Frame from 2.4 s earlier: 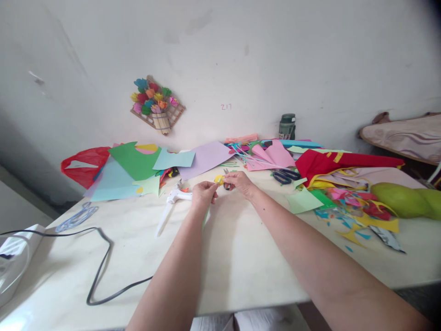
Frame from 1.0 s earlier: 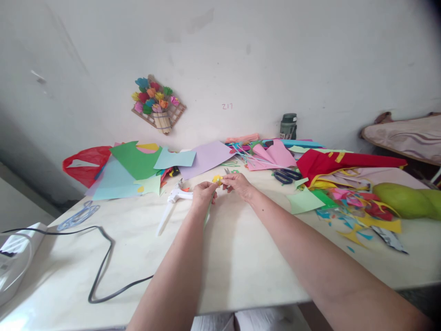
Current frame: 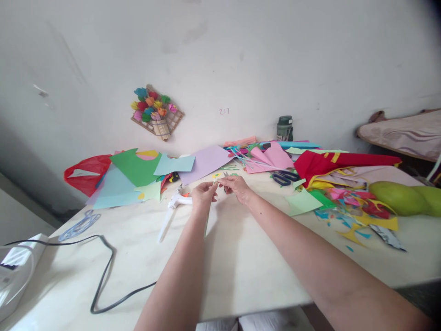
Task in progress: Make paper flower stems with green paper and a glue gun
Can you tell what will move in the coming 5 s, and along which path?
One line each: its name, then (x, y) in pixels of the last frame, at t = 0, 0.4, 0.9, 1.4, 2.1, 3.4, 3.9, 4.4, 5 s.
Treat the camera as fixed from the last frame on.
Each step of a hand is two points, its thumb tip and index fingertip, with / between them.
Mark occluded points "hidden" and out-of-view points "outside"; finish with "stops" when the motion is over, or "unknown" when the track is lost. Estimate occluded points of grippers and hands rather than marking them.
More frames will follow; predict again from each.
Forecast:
left hand: (220, 182)/(217, 185) (218, 181)/(217, 188) (219, 184)/(217, 189) (224, 190)/(220, 194) (225, 191)/(221, 194) (216, 185)/(215, 187) (217, 186)/(216, 188) (216, 185)/(216, 188) (213, 183)/(212, 183)

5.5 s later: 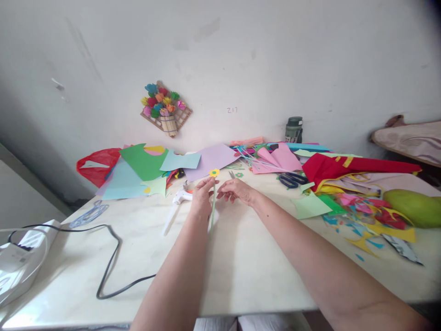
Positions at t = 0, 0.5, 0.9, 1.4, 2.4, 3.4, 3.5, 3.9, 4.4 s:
yellow paper flower with green stem: (214, 197) (220, 198) (221, 200) (223, 198) (227, 197) (228, 196) (229, 195) (230, 195) (226, 196)
left hand: (214, 179)/(213, 179) (216, 178)/(216, 182) (202, 176)/(201, 180) (211, 177)/(208, 181) (209, 178)/(211, 181) (223, 183)/(217, 188) (225, 184)/(220, 190) (221, 181)/(216, 187) (214, 180)/(211, 184)
right hand: (221, 191)/(218, 192) (217, 186)/(221, 190) (217, 189)/(218, 193) (216, 188)/(217, 191) (222, 183)/(221, 187) (222, 180)/(222, 183) (224, 178)/(224, 181) (222, 181)/(222, 184) (218, 190)/(221, 193)

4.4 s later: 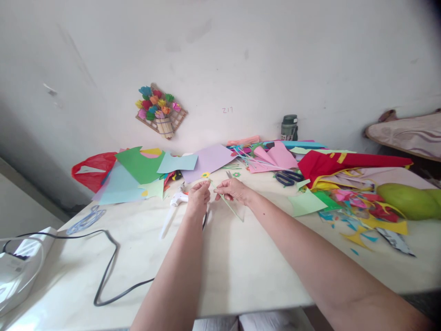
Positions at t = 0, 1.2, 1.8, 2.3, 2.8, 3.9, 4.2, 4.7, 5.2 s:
yellow paper flower with green stem: (223, 197) (212, 188) (218, 181) (239, 159) (247, 156) stops
left hand: (211, 181)/(207, 186) (201, 178)/(198, 182) (217, 181)/(215, 184) (229, 187)/(225, 197) (234, 192)/(230, 196) (232, 188)/(232, 196) (231, 187)/(228, 193) (219, 183)/(222, 186) (209, 180)/(209, 181)
right hand: (215, 191)/(217, 193) (223, 196)/(225, 198) (225, 190)/(229, 191) (241, 171)/(243, 173) (250, 166)/(250, 168) (254, 166)/(253, 168) (256, 161)/(257, 165) (227, 175)/(229, 180) (215, 186)/(213, 194)

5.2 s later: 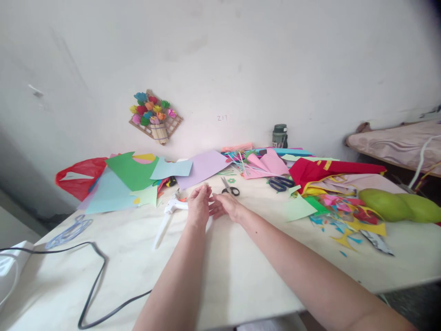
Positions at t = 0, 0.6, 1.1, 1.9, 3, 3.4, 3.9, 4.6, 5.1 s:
left hand: (206, 187)/(205, 188) (215, 190)/(216, 194) (223, 194)/(224, 199) (225, 191)/(223, 200) (213, 188)/(212, 191) (233, 195)/(231, 205) (222, 189)/(226, 194) (224, 190)/(226, 197) (221, 187)/(220, 195)
right hand: (212, 193)/(209, 201) (215, 196)/(215, 180) (218, 203)/(214, 179) (215, 206)/(214, 179) (216, 205)/(217, 208) (232, 177)/(237, 185) (223, 186)/(222, 192) (225, 195)/(219, 196) (231, 189)/(221, 175)

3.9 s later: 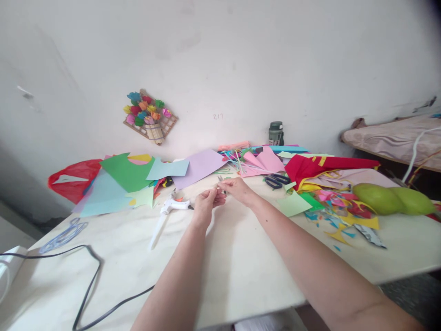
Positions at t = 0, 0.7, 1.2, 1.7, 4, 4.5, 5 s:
left hand: (217, 188)/(221, 192) (219, 188)/(221, 195) (216, 185)/(215, 193) (219, 186)/(215, 200) (241, 204)/(246, 199) stops
right hand: (218, 185)/(217, 190) (220, 193)/(214, 195) (226, 187)/(216, 174) (231, 171)/(236, 181) unknown

